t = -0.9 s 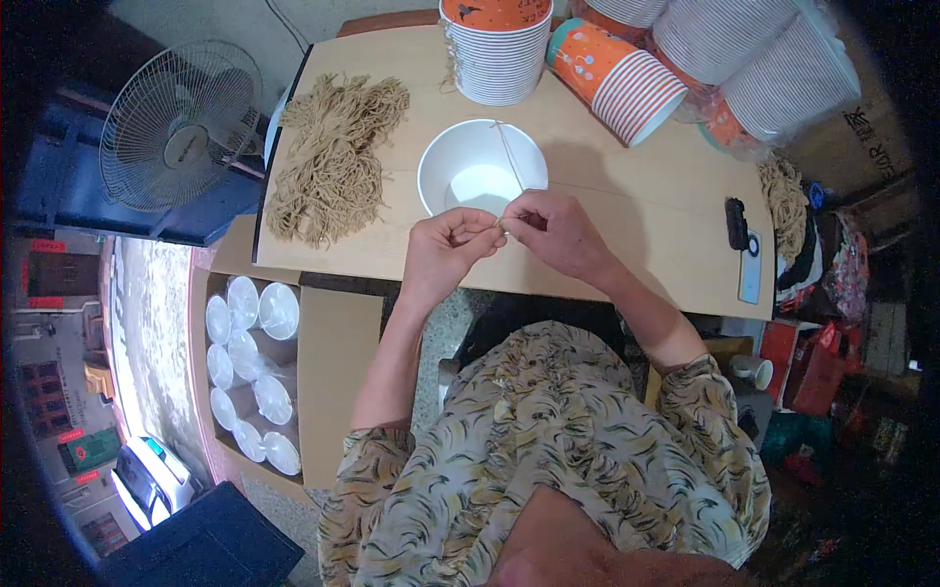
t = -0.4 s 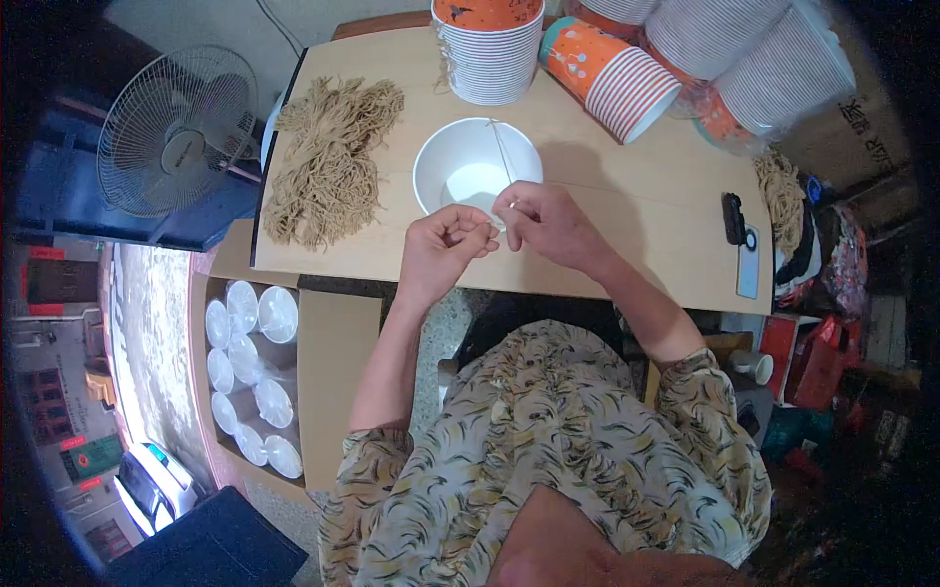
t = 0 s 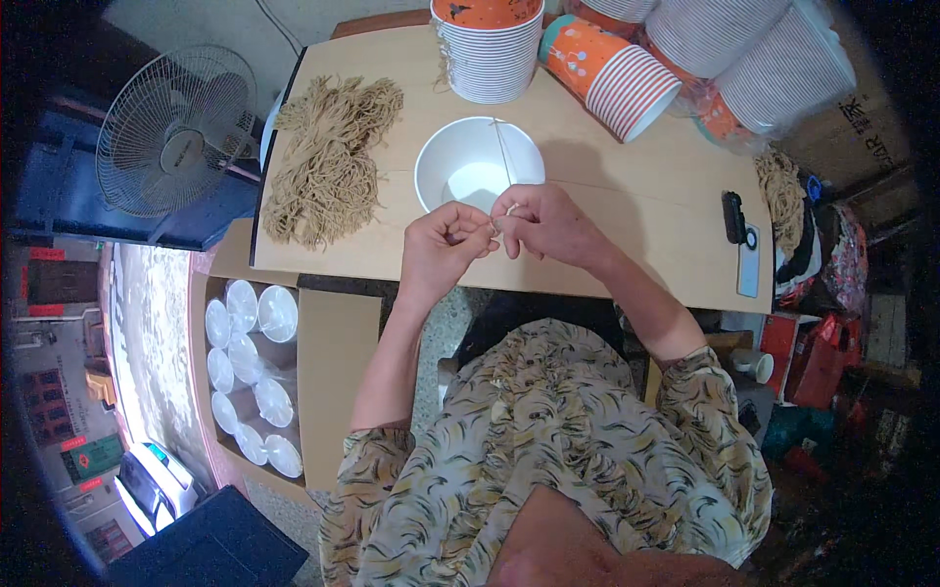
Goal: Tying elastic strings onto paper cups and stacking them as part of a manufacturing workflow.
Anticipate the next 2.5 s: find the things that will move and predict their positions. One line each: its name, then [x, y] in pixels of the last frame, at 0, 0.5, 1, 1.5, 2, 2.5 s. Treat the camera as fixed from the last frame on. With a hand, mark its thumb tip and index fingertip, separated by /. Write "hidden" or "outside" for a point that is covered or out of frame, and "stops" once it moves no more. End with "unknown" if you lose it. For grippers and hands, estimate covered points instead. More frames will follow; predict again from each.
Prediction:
right hand: [505, 227]/[500, 226] [508, 207]/[507, 215] stops

